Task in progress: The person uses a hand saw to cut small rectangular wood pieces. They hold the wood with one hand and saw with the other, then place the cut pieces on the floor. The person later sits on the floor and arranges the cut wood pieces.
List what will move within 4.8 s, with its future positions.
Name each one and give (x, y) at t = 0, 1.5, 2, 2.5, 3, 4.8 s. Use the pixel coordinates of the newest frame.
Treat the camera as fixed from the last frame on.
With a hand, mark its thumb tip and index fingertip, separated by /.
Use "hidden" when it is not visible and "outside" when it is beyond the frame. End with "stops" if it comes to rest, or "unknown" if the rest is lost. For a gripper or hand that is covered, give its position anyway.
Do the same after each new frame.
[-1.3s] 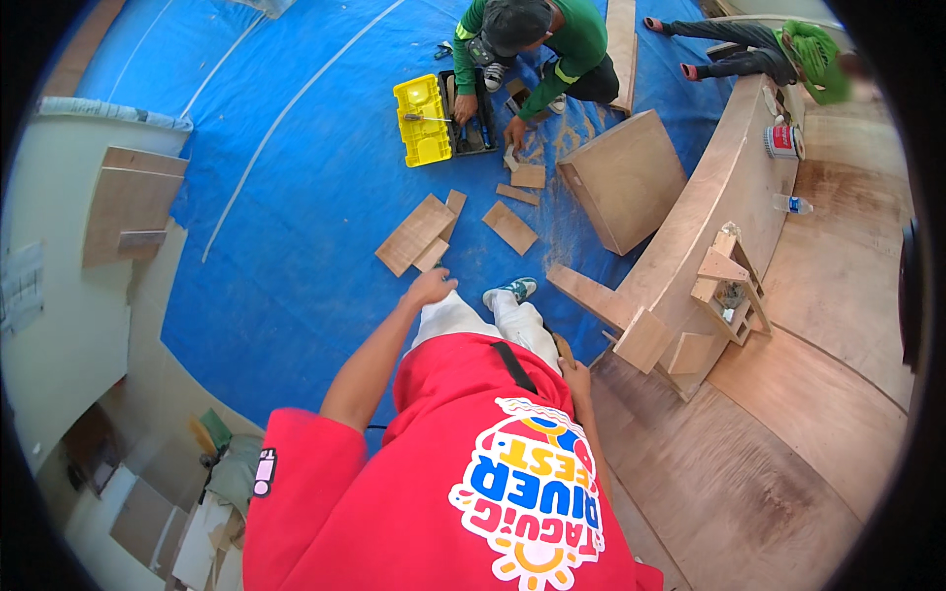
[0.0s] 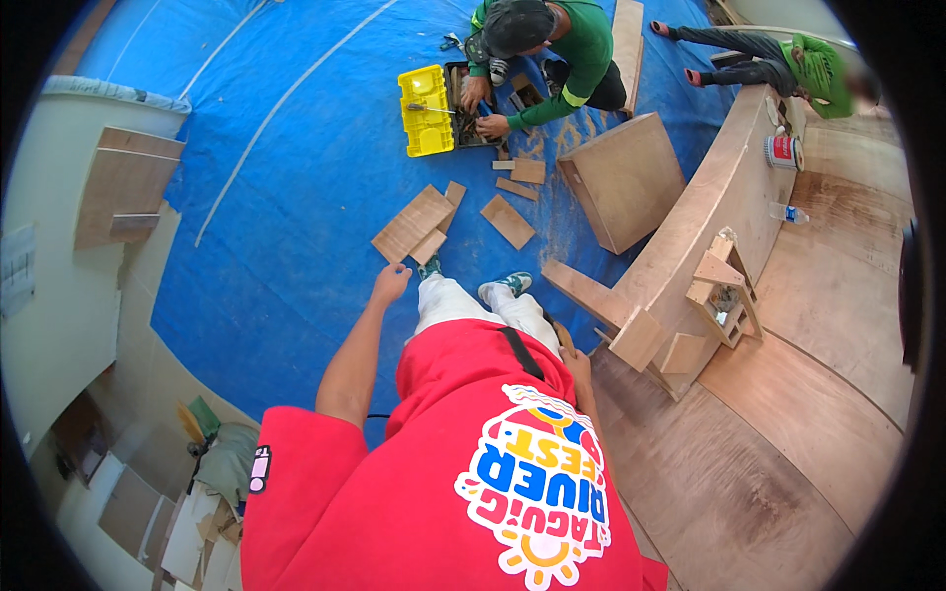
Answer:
left hand: (410, 270)/(404, 271) (394, 285)/(390, 286) (392, 293)/(390, 296) (405, 303)/(389, 300) (448, 316)/(439, 309) unknown
right hand: (561, 346)/(563, 352) (561, 347)/(564, 353) (560, 344)/(564, 349) (557, 342)/(561, 346) (549, 343)/(552, 349) (553, 325)/(556, 332)

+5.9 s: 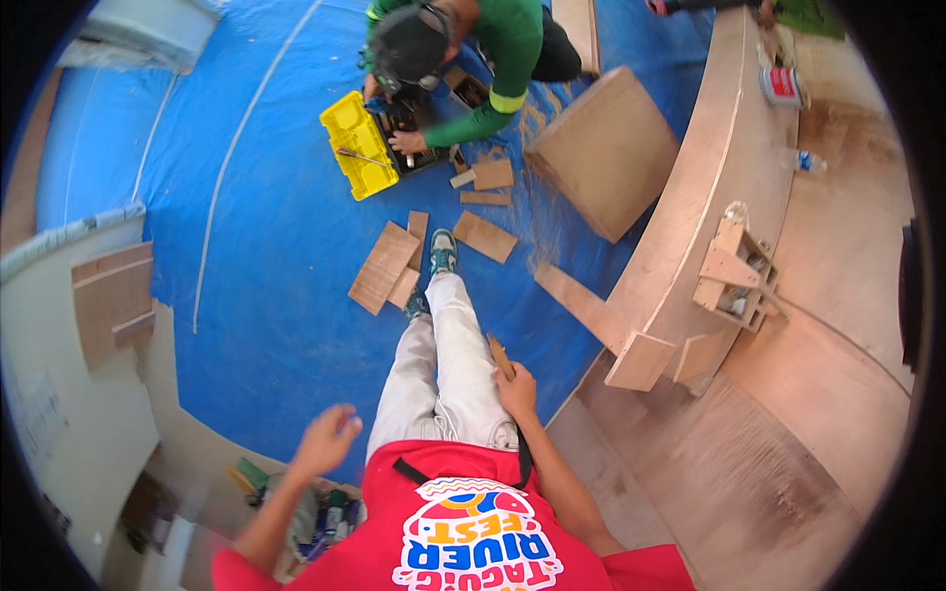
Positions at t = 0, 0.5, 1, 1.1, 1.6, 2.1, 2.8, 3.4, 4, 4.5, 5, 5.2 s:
hand saw with wooden handle: (498, 353) (497, 288) (504, 273) (504, 270) (500, 272) (495, 295) (535, 420) (600, 471) (654, 410) (637, 393) stops
left hand: (361, 425)/(353, 411) (407, 448)/(390, 446) (429, 444)/(408, 442) (431, 443)/(409, 443) (429, 443)/(408, 442) (410, 451)/(389, 449) (416, 422)/(410, 401) (590, 357)/(577, 342) (622, 324)/(611, 324) (625, 331)/(609, 331) stops
right hand: (497, 368)/(507, 364) (504, 334)/(513, 328) (514, 310)/(522, 307) (513, 305)/(522, 304) (511, 305)/(520, 309) (501, 330)/(510, 330) (535, 470)/(545, 464) (600, 515)/(595, 517) (641, 497)/(637, 494) (628, 470)/(638, 452) stops

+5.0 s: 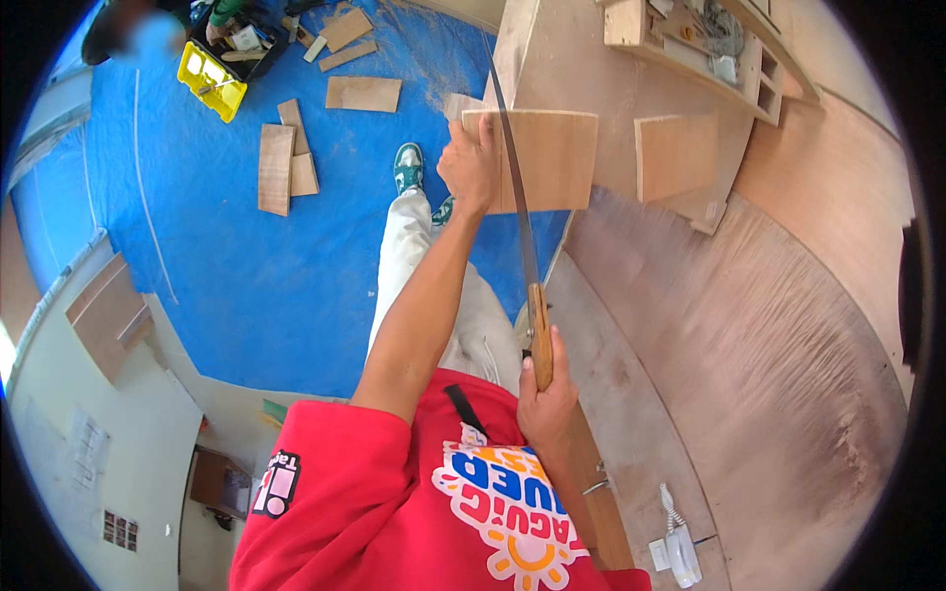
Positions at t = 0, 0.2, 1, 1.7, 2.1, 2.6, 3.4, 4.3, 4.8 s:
hand saw with wooden handle: (525, 222) (530, 230) (532, 234) (525, 245) (529, 227) (529, 227) (522, 229) (530, 242) (530, 240)
right hand: (527, 365)/(553, 328) (533, 372)/(558, 335) (540, 369)/(565, 333) (533, 373)/(558, 338) (540, 365)/(564, 330) (540, 367)/(566, 330) (532, 368)/(554, 333) (537, 382)/(558, 350) (534, 382)/(560, 347)

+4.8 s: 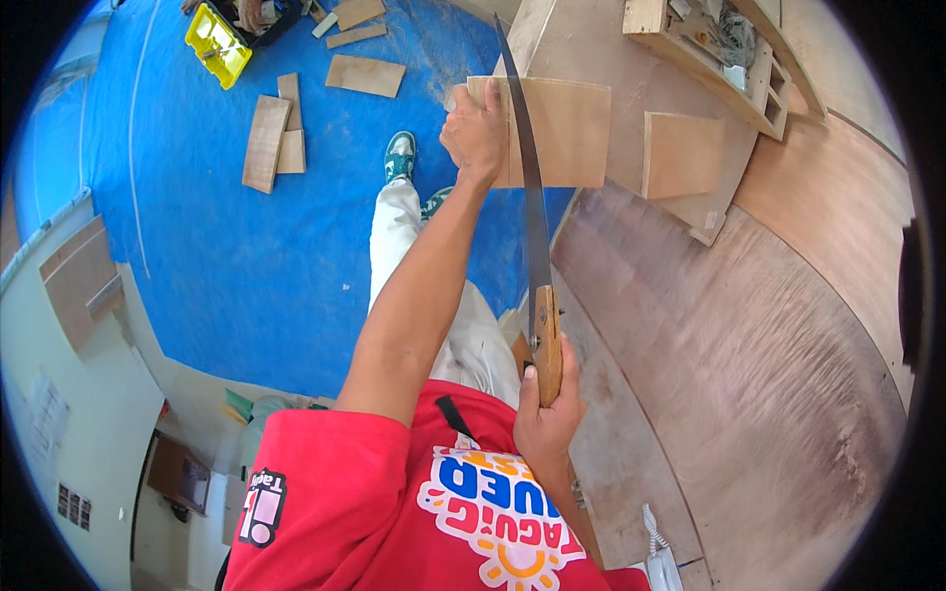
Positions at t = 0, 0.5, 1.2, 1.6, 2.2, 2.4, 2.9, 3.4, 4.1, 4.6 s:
hand saw with wooden handle: (535, 211) (544, 221) (529, 124) (540, 194) (542, 202) (521, 103) (558, 191) (556, 190) (543, 173) (555, 170)
rectangular plywood piece: (541, 133) (540, 132) (539, 131) (542, 132) (545, 130) (547, 127) (548, 121) (549, 118) (541, 107) (549, 109)
right hand: (528, 375)/(561, 336) (546, 374)/(577, 334) (542, 254)/(563, 217) (551, 354)/(575, 316) (555, 356)/(578, 320) (551, 247)/(570, 211) (577, 342)/(599, 313) (584, 336)/(606, 303) (576, 328)/(598, 288) (590, 334)/(612, 295)

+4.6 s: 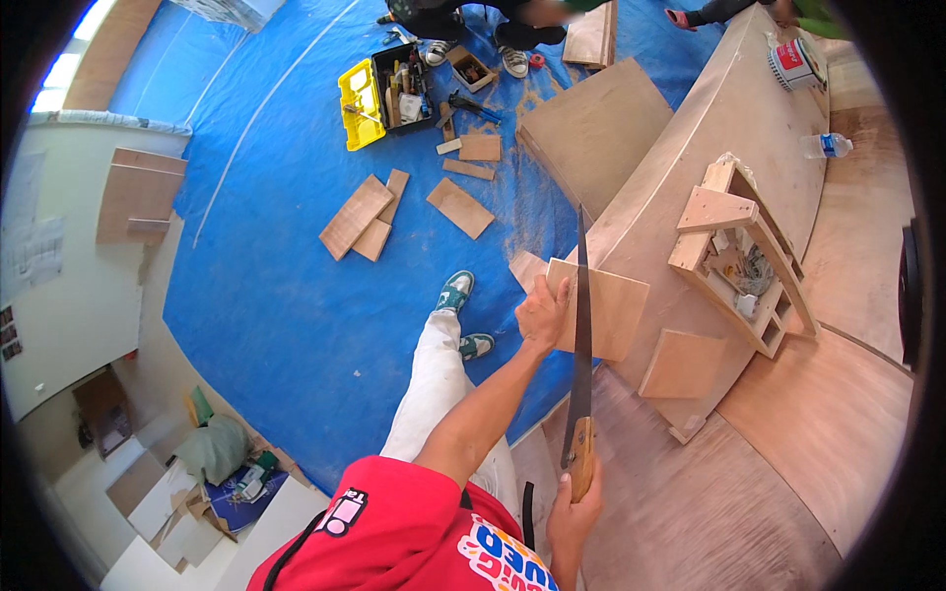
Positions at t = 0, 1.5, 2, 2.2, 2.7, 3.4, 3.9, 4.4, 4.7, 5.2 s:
hand saw with wooden handle: (582, 358) (583, 347) (582, 333) (585, 296) (584, 300) (579, 351) (596, 362) (593, 336) (594, 348) (605, 385)
left hand: (567, 280)/(545, 286) (558, 276)/(540, 288) (557, 276)/(540, 286) (556, 277)/(540, 286) (557, 276)/(540, 285) (556, 272)/(539, 281) (536, 276)/(528, 280) stops
right hand: (566, 477)/(591, 455) (570, 448)/(590, 427) (575, 432)/(593, 413) (585, 382)/(601, 362) (577, 384)/(596, 363) (573, 451)/(593, 427) (599, 438)/(616, 409) (609, 434)/(624, 408) (604, 438)/(618, 408) (612, 464)/(621, 429)

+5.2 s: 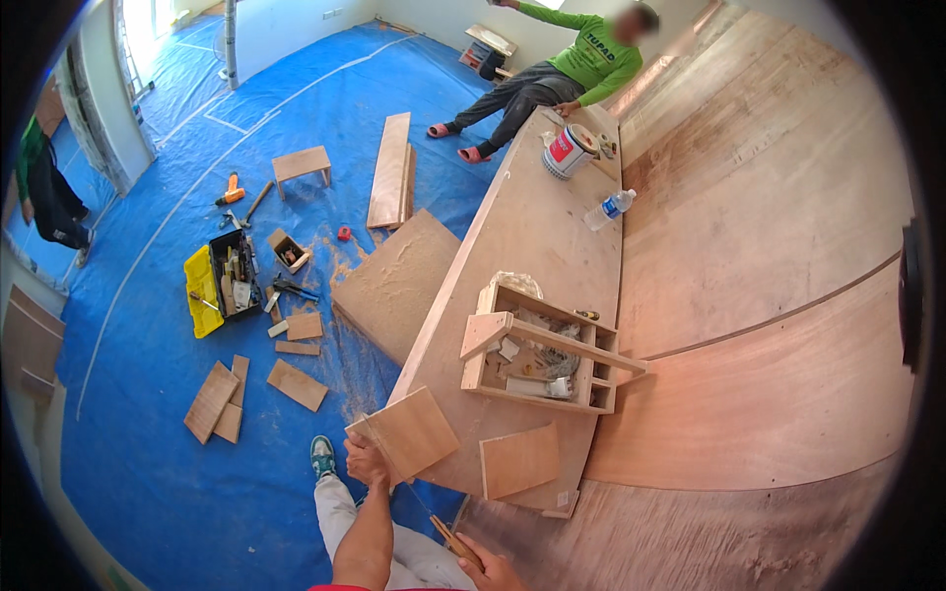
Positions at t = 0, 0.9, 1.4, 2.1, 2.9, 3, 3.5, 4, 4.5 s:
hand saw with wooden handle: (421, 502) (391, 463) (405, 477) (387, 451) (376, 431) (399, 459) (383, 439) (382, 430) (378, 425)
right hand: (454, 560)/(457, 532) (439, 530)/(445, 511) (464, 551)/(463, 532) (436, 517)/(438, 494) (421, 493)/(424, 475) (449, 526)/(451, 508) (428, 501)/(431, 484) (424, 488)/(431, 473) (420, 486)/(424, 472)

